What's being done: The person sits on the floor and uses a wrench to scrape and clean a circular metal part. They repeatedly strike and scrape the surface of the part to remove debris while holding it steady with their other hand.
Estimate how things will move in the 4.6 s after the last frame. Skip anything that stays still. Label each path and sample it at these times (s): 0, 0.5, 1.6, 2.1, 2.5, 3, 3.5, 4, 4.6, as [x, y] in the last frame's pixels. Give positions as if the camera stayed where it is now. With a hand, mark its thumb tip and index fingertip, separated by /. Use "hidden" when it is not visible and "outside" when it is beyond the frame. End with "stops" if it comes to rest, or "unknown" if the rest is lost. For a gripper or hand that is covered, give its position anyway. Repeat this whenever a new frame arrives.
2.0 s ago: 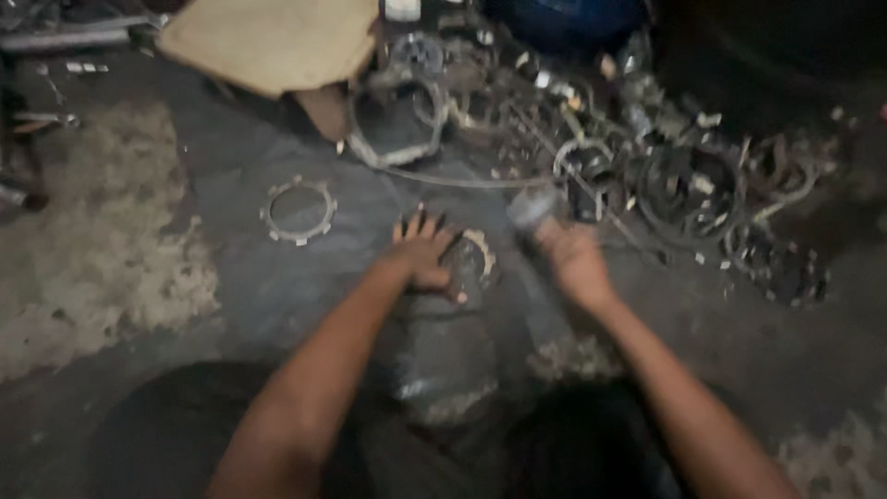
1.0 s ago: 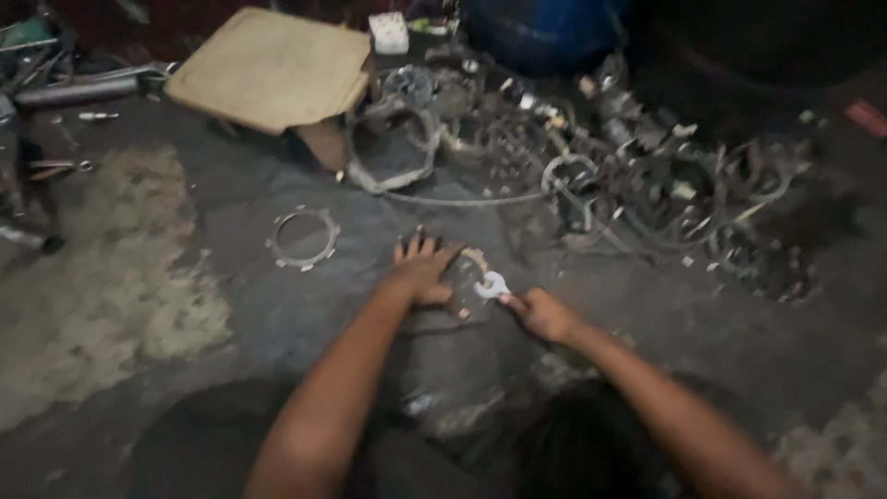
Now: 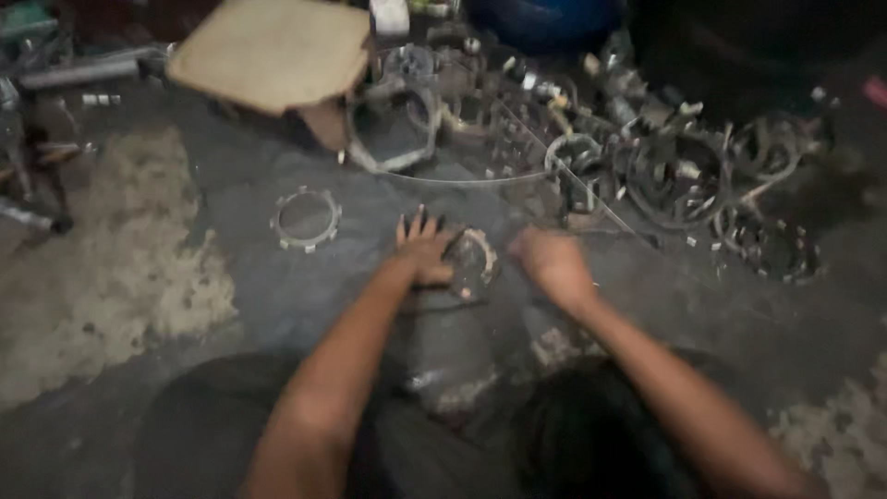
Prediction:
silver open-ended wrench: [538, 252] [548, 237] [583, 272] [576, 256] [562, 249] [555, 244] [470, 327] [532, 286] [559, 261]
left hand: [453, 280]/[460, 226] [453, 278]/[462, 219] [473, 278]/[450, 221] [529, 279]/[531, 264] [507, 270]/[521, 252] [493, 248]/[508, 240] [468, 230]/[485, 227] [442, 217]/[448, 202] [475, 309]/[447, 221]
right hand: [504, 286]/[522, 287] [505, 268]/[514, 270] [588, 267]/[569, 250] [577, 264]/[581, 244] [567, 251]/[566, 231] [565, 263]/[544, 235] [483, 331]/[466, 321] [532, 279]/[507, 280] [559, 276]/[559, 285]

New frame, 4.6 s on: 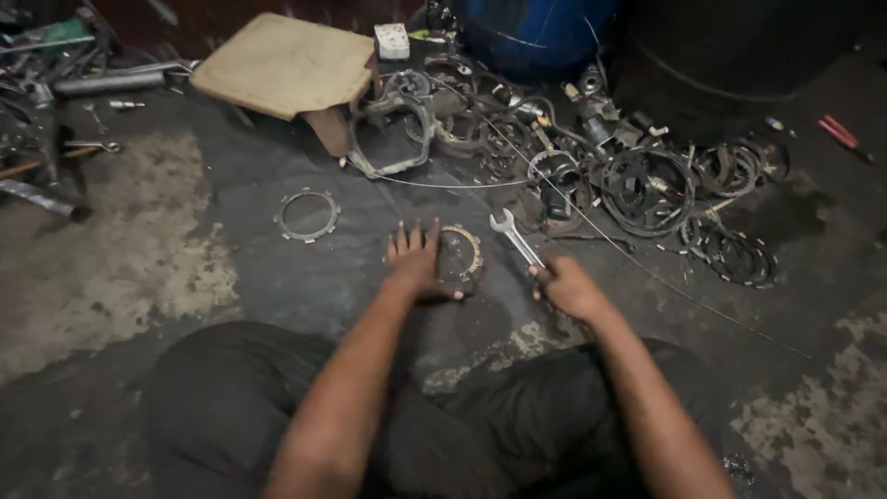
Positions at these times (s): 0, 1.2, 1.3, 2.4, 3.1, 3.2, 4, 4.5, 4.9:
silver open-ended wrench: [531, 258] [558, 214] [500, 299] [506, 260] [493, 286] [514, 253] [535, 242] [527, 238] [556, 255]
left hand: [455, 302]/[432, 221] [449, 288]/[440, 223] [452, 288]/[441, 222] [439, 269]/[435, 213] [443, 277]/[438, 217] [451, 279]/[440, 218] [454, 277]/[431, 219] [450, 271]/[433, 214] [445, 272]/[433, 212]
right hand: [531, 271]/[531, 280] [543, 255]/[537, 254] [508, 287]/[508, 289] [503, 246]/[512, 259] [492, 284]/[501, 296] [510, 258]/[507, 276] [525, 237]/[524, 210] [525, 251]/[523, 236] [567, 226]/[554, 223]

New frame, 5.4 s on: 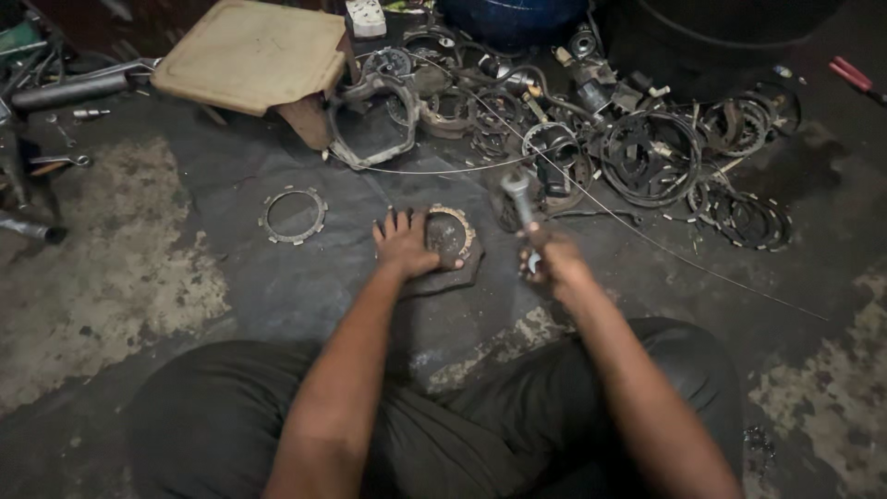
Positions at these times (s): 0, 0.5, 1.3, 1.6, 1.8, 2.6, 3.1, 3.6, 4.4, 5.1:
silver open-ended wrench: [527, 225] [542, 182] [517, 258] [515, 256] [528, 211] [510, 262] [546, 201] [502, 265] [548, 236] [569, 205]
left hand: [456, 268]/[423, 207] [464, 272]/[435, 192] [457, 271]/[435, 199] [456, 276]/[436, 204] [453, 274]/[437, 202] [459, 271]/[439, 203] [452, 272]/[436, 205] [449, 274]/[438, 202] [454, 276]/[437, 204] [447, 284]/[445, 211]
right hand: [531, 229]/[522, 238] [539, 224]/[528, 210] [526, 238]/[523, 241] [523, 240]/[524, 247] [528, 226]/[526, 233] [522, 247]/[523, 245] [528, 232]/[523, 231] [498, 258]/[515, 276] [523, 214]/[530, 235] [564, 209]/[559, 219]

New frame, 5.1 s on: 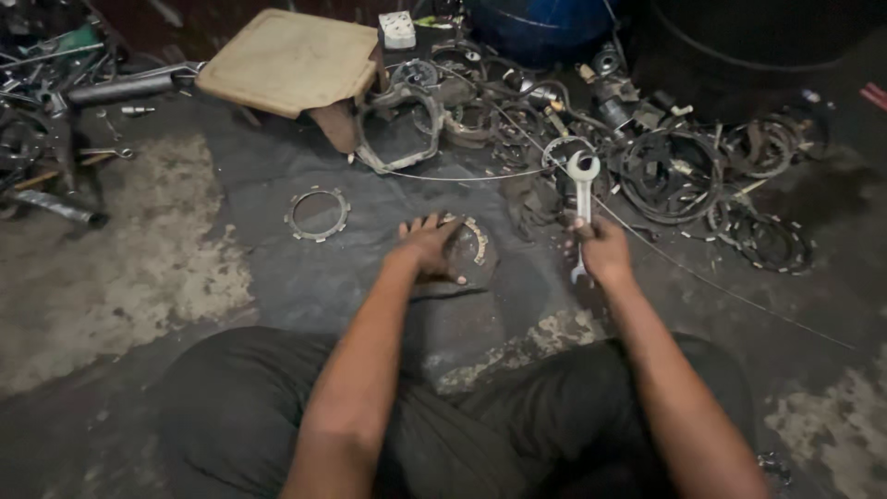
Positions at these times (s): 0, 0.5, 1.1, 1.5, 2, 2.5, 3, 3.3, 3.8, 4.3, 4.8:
silver open-ended wrench: [582, 216] [546, 190] [536, 236] [537, 220] [521, 275] [581, 194] [523, 254] [518, 257] [606, 210] [574, 244] [545, 273]
left hand: [459, 288]/[460, 217] [474, 274]/[456, 212] [453, 277]/[475, 210] [450, 279]/[478, 213] [458, 261]/[486, 214] [447, 276]/[471, 221] [440, 270]/[476, 216] [442, 266]/[477, 220] [436, 284]/[453, 223] [450, 282]/[415, 218] [457, 290]/[451, 230]
right hand: [578, 220]/[572, 230] [537, 185]/[534, 196] [537, 243]/[551, 243] [541, 206]/[546, 215] [518, 252]/[526, 257] [541, 236]/[534, 231] [516, 255]/[524, 258] [512, 267]/[526, 269] [604, 206]/[595, 223] [574, 264]/[579, 264] [549, 282]/[550, 270]

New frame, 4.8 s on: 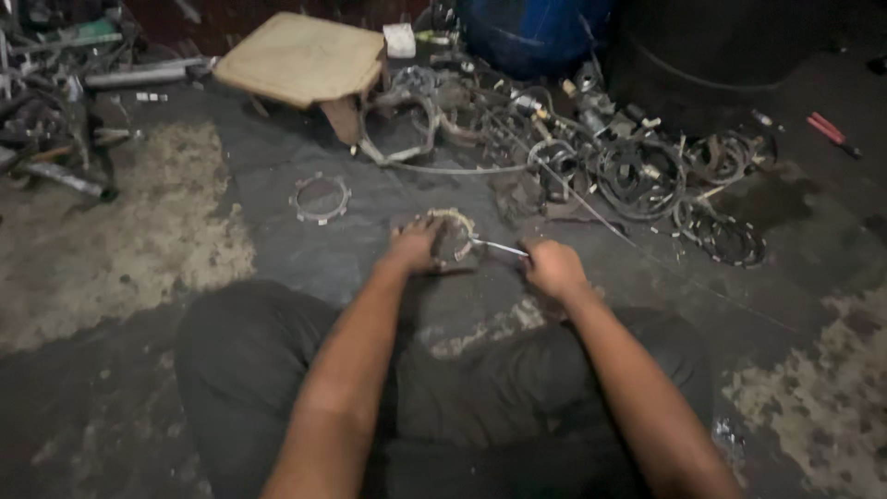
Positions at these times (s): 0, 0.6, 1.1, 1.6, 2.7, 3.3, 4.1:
silver open-ended wrench: [520, 252] [516, 224] [511, 228] [534, 186] [548, 162] [492, 222] [539, 193]
right hand: [523, 260]/[524, 251] [520, 234]/[528, 230] [512, 235]/[519, 233] [537, 205]/[534, 218] [537, 185]/[534, 202] [499, 242]/[501, 245] [516, 224]/[513, 228]

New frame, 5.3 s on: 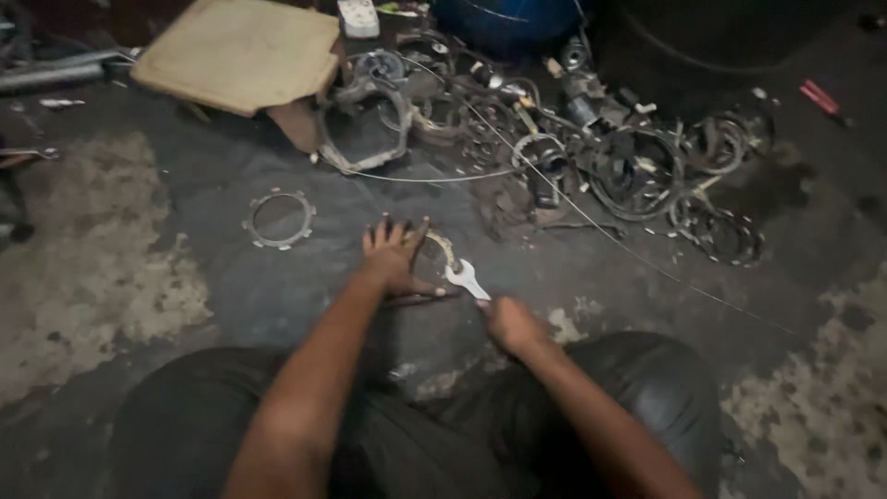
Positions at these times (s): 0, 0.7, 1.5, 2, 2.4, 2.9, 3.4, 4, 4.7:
silver open-ended wrench: [484, 299] [483, 288] [539, 220] [489, 282] [526, 229] [473, 304] [535, 242] [522, 237] [529, 269]
left hand: [440, 300]/[426, 218] [435, 290]/[423, 209] [435, 305]/[421, 222] [436, 294]/[421, 211] [428, 295]/[422, 213] [432, 302]/[419, 217] [429, 305]/[416, 219] [421, 297]/[417, 226] [436, 307]/[418, 221]
right hand: [489, 299]/[496, 300] [496, 301]/[501, 300] [514, 250]/[512, 256] [483, 284]/[498, 289] [496, 264]/[501, 264] [470, 295]/[482, 294] [511, 271]/[502, 269] [505, 242]/[505, 257] [493, 288]/[488, 291]

